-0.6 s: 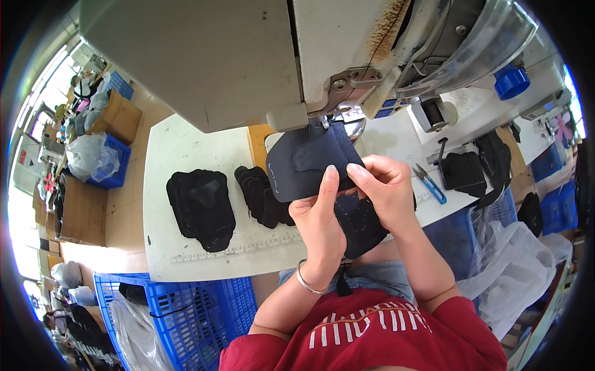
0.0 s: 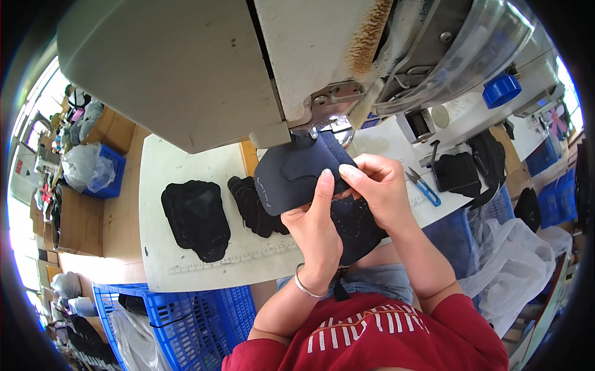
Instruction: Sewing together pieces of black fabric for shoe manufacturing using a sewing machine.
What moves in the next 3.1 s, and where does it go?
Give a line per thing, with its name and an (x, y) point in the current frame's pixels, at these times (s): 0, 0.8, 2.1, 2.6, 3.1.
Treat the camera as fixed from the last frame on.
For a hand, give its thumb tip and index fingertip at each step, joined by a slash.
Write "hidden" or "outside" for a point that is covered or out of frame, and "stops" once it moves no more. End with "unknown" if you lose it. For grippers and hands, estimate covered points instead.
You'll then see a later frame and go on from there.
black fabric shoe piece with blue strip: (302, 173) (292, 158) (280, 147) (279, 166) (283, 173)
left hand: (325, 175)/(315, 165) (306, 152)/(302, 147) (294, 140)/(301, 138) (281, 165)/(276, 150) (281, 146)/(285, 145)
right hand: (343, 169)/(344, 183) (327, 155)/(325, 166) (348, 211)/(346, 217) (346, 187)/(342, 169) (321, 174)/(320, 144)

